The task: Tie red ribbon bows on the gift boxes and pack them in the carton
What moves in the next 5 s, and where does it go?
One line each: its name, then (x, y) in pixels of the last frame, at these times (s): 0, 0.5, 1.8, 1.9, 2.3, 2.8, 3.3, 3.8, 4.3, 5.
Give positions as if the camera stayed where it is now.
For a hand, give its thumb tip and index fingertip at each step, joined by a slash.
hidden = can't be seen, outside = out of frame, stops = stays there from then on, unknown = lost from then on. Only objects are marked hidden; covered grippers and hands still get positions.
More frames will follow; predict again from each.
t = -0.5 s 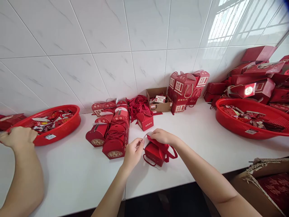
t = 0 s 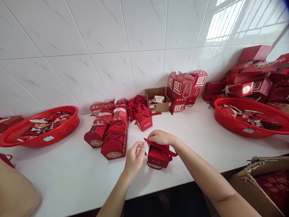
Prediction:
red satin ribbon: (163, 149) (152, 146) (160, 152) (160, 151) (159, 151) (160, 151) (162, 151) (161, 151) (164, 153) (167, 154)
left hand: (145, 144)/(146, 148) (136, 149)/(135, 150) (149, 168)/(150, 167) (150, 168)/(151, 164) (136, 156)/(138, 149) (134, 154)/(134, 155) (136, 136)/(135, 132) (140, 133)/(141, 128) (149, 131)/(152, 134) (152, 132)/(156, 129)
right hand: (150, 141)/(152, 145) (170, 135)/(169, 137) (175, 152)/(180, 159) (174, 152)/(176, 161) (178, 148)/(178, 149) (190, 144)/(193, 147) (192, 133)/(192, 133) (179, 130)/(176, 131) (180, 121)/(177, 126) (184, 122)/(181, 128)

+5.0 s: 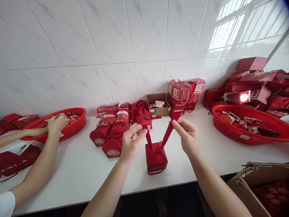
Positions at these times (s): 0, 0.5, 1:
left hand: (146, 129)/(150, 128) (150, 129)/(153, 134) (154, 137)/(154, 133)
right hand: (173, 122)/(171, 128) (166, 122)/(165, 124) (161, 137)/(154, 139)

